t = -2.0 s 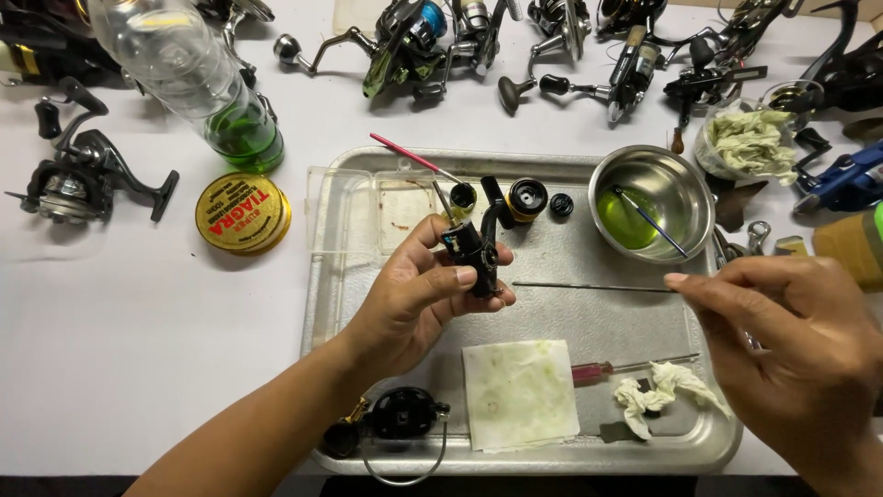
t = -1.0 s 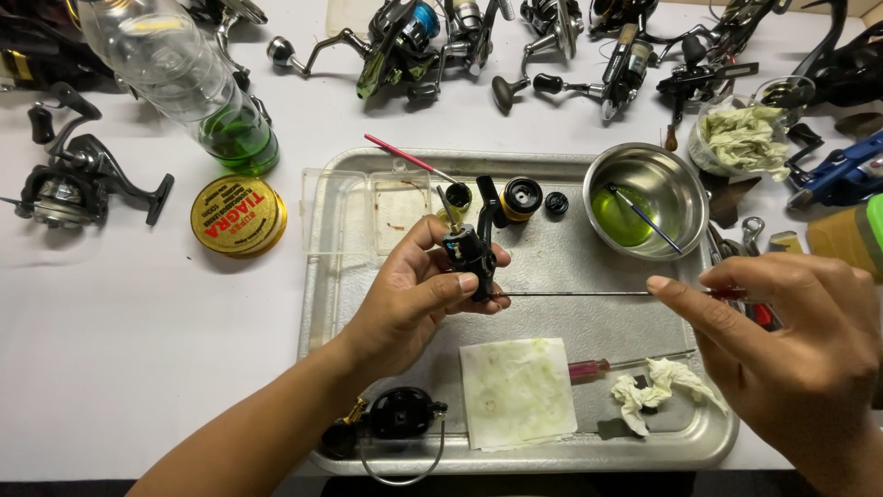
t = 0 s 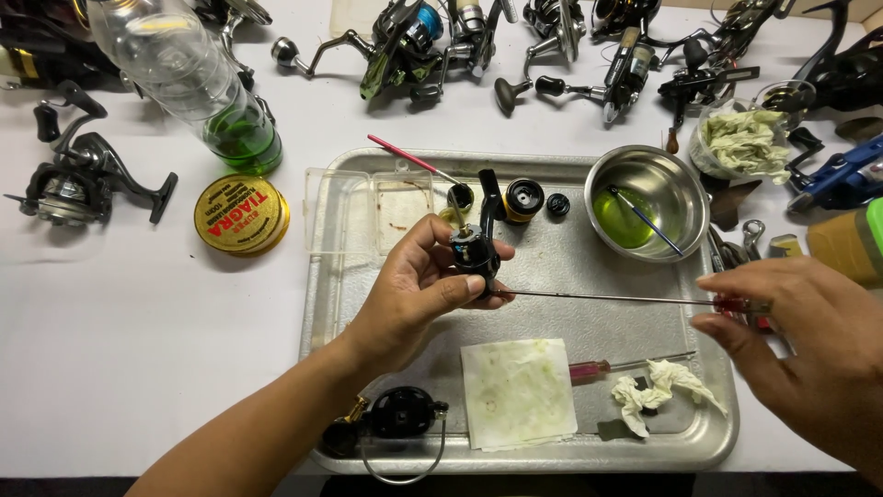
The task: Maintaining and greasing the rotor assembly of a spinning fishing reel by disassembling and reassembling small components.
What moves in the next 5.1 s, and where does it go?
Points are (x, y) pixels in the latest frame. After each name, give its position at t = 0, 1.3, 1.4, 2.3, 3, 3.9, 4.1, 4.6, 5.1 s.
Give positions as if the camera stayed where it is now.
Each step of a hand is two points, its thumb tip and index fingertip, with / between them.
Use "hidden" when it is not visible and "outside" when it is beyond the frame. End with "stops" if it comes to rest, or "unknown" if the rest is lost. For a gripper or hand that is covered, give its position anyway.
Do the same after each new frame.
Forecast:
black spinning reel body: (476, 251) (467, 233) (465, 233) (465, 233) (476, 244) (475, 244) (473, 245) stops
long screwdriver with clear yellowish handle: (639, 300) (622, 277) (619, 279) (621, 283) (627, 288) (629, 288) (628, 286) (628, 290) (617, 295)
left hand: (481, 283)/(468, 256) (470, 263)/(467, 236) (470, 261)/(464, 235) (467, 261)/(465, 236) (475, 275)/(466, 249) (474, 276)/(470, 248) (472, 273)/(471, 247) (472, 274)/(471, 247) (469, 267)/(467, 237)
right hand: (696, 325)/(716, 281) (665, 287)/(666, 276) (662, 291)/(657, 281) (671, 292)/(673, 292) (682, 292)/(692, 296) (684, 294)/(676, 280) (686, 290)/(685, 286) (677, 295)/(671, 288) (655, 314)/(646, 290)

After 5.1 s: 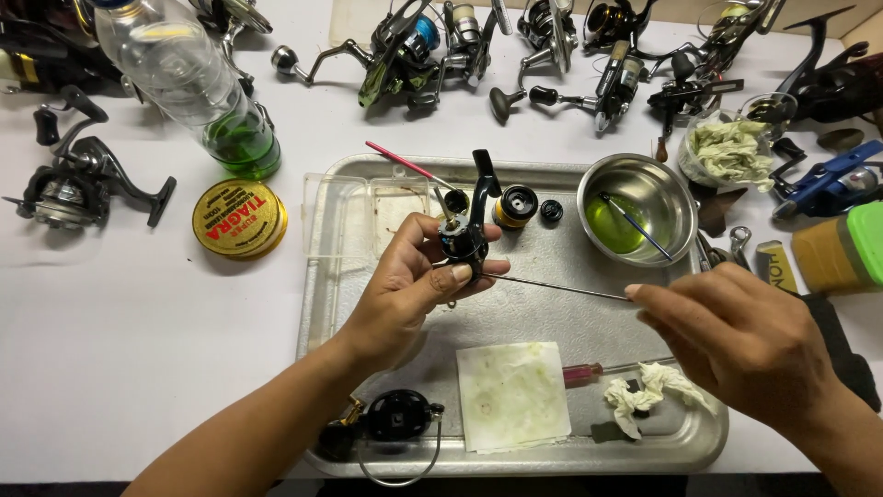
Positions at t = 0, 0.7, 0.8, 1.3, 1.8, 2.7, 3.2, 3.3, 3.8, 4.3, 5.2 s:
black spinning reel body: (465, 243) (472, 247) (470, 245) (472, 248) (425, 217) (466, 249) (506, 296) (507, 292) (526, 299) (510, 292) (505, 282)
long screwdriver with clear yellowish handle: (608, 295) (592, 307) (588, 307) (587, 308) (541, 319) (496, 338) (488, 339) stops
left hand: (465, 269)/(464, 240) (471, 276)/(472, 247) (469, 274)/(466, 245) (470, 278)/(466, 250) (424, 238)/(426, 209) (442, 255)/(476, 227) (481, 286)/(522, 275) (463, 272)/(495, 253) (395, 280)/(402, 286) (469, 264)/(485, 263) (483, 275)/(488, 262)
right hand: (646, 316)/(636, 292) (634, 323)/(603, 297) (628, 323)/(598, 297) (623, 331)/(599, 309) (574, 336)/(554, 315) (512, 332)/(506, 318) (586, 264)/(555, 299) (593, 259)/(561, 296) (607, 289)/(581, 327) (592, 292)/(567, 324) (587, 268)/(559, 288)

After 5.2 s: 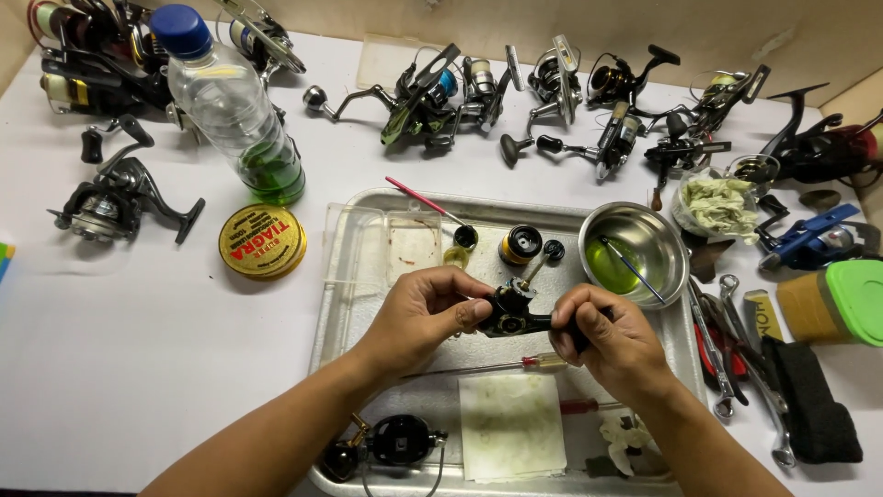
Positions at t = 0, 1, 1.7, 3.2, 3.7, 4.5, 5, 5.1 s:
black spinning reel body: (509, 312) (584, 280) (625, 270) (591, 295) (574, 305) (579, 322) (581, 307) (576, 315)
gold crank handle with black knob: (359, 429) (359, 429) (356, 416) (534, 335) (550, 331) (539, 337) (556, 335) (550, 350)
left hand: (490, 304)/(494, 292) (399, 287)/(398, 294) (369, 376)/(346, 355) (520, 342)/(529, 327) (535, 331)/(541, 344) (530, 336)/(538, 339) (547, 386)/(548, 398) (508, 333)/(512, 348)
right hand: (585, 303)/(558, 320) (663, 293)/(645, 306) (705, 291)/(685, 304) (656, 317)/(636, 325) (631, 322)/(608, 331) (593, 374)/(581, 381) (595, 354)/(593, 366) (596, 371)/(597, 380)

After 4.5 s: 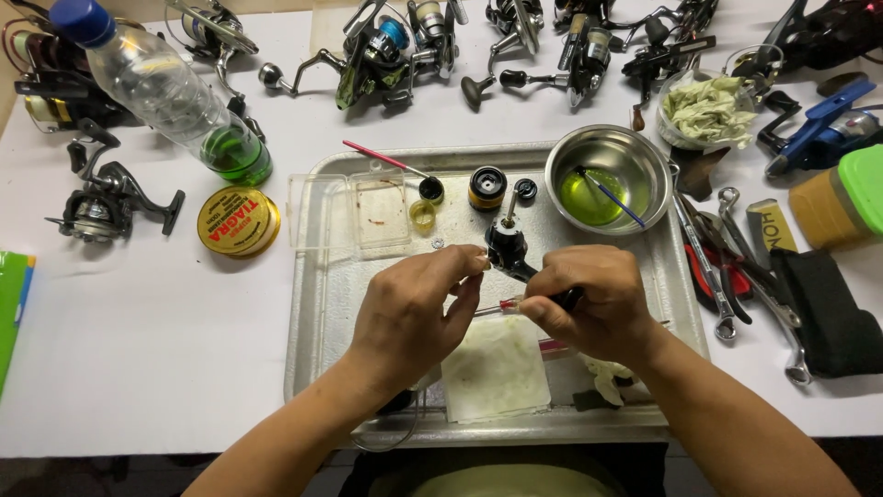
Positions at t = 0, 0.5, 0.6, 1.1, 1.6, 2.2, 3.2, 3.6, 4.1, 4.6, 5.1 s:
black spinning reel body: (508, 250) (516, 235) (507, 244) (512, 244) (516, 234) (509, 235) (521, 230) (516, 242) (517, 236) (530, 228) (512, 245)
gold crank handle with black knob: (470, 271) (468, 261) (457, 275) (437, 262) (442, 262) (453, 288) (455, 268) (444, 270) (444, 264) (459, 270) (442, 262)
left hand: (473, 273)/(477, 274) (474, 315)/(470, 326) (430, 268)/(426, 280) (398, 233)/(373, 222) (414, 260)/(389, 255) (464, 350)/(435, 322) (442, 292)/(421, 290) (410, 247)/(383, 254) (417, 254)/(401, 265) (447, 286)/(424, 284) (417, 226)/(391, 229)
right hand: (521, 299)/(521, 309) (530, 280)/(538, 295) (527, 296)/(540, 308) (550, 290)/(554, 304) (546, 274)/(544, 298) (535, 272)/(544, 295) (554, 263)/(546, 294) (562, 290)/(567, 311) (559, 279)/(566, 303) (570, 262)/(563, 290) (555, 282)/(563, 307)

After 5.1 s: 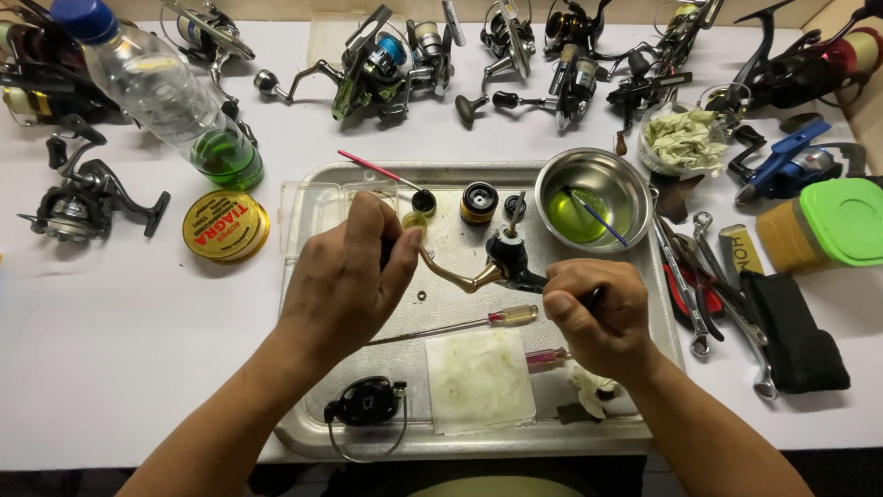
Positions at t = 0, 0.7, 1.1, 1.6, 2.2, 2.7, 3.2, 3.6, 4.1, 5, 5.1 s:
black spinning reel body: (508, 260) (508, 260) (499, 264) (516, 245) (492, 274) (501, 266) (506, 259) (497, 264) (491, 269) (504, 244) (499, 251)
gold crank handle with black knob: (441, 273) (439, 275) (456, 287) (457, 289) (433, 301) (436, 298) (458, 301) (453, 307) (439, 302) (453, 294) (455, 304)
left hand: (415, 237)/(389, 239) (407, 257)/(389, 249) (455, 315)/(438, 298) (437, 327)/(430, 334) (401, 284)/(397, 302) (404, 298)/(398, 314) (456, 355)/(449, 363) (458, 352)/(462, 364) (422, 295)/(415, 307) (455, 350)/(444, 337) (468, 366)/(460, 348)
right hand: (549, 296)/(555, 321) (558, 294)/(561, 322) (532, 295)/(543, 320) (558, 275)/(559, 304) (521, 327)/(527, 337) (532, 321)/(533, 334) (531, 317)/(537, 323) (516, 329)/(525, 327) (512, 338)/(521, 333) (523, 297)/(529, 311) (515, 306)/(525, 314)

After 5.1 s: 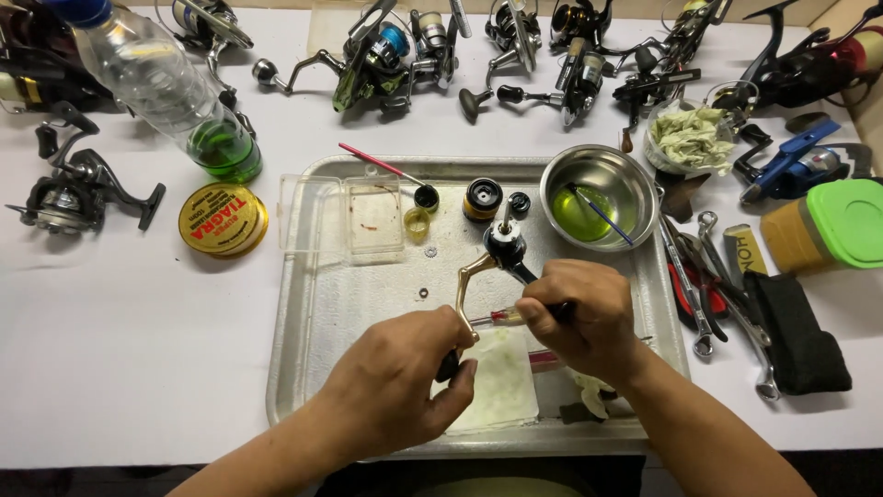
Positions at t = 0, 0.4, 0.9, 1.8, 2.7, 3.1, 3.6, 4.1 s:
black spinning reel body: (506, 248) (498, 266) (512, 250) (510, 251) (519, 248) (495, 277) stops
gold crank handle with black knob: (459, 302) (431, 286) (464, 301) (461, 296) (450, 291) (446, 333) (429, 306) (452, 338)
left hand: (472, 366)/(465, 348) (397, 272)/(385, 264) (477, 363)/(461, 347) (460, 356)/(456, 328) (446, 321)/(430, 311) (453, 278)/(470, 266) (406, 263)/(402, 258) (442, 295)/(454, 277)
right hand: (522, 306)/(531, 314) (517, 330)/(526, 328) (531, 306)/(538, 315) (536, 292)/(542, 311) (571, 279)/(570, 307) (559, 293)/(556, 328) (555, 295)/(558, 325) (569, 289)/(565, 325)

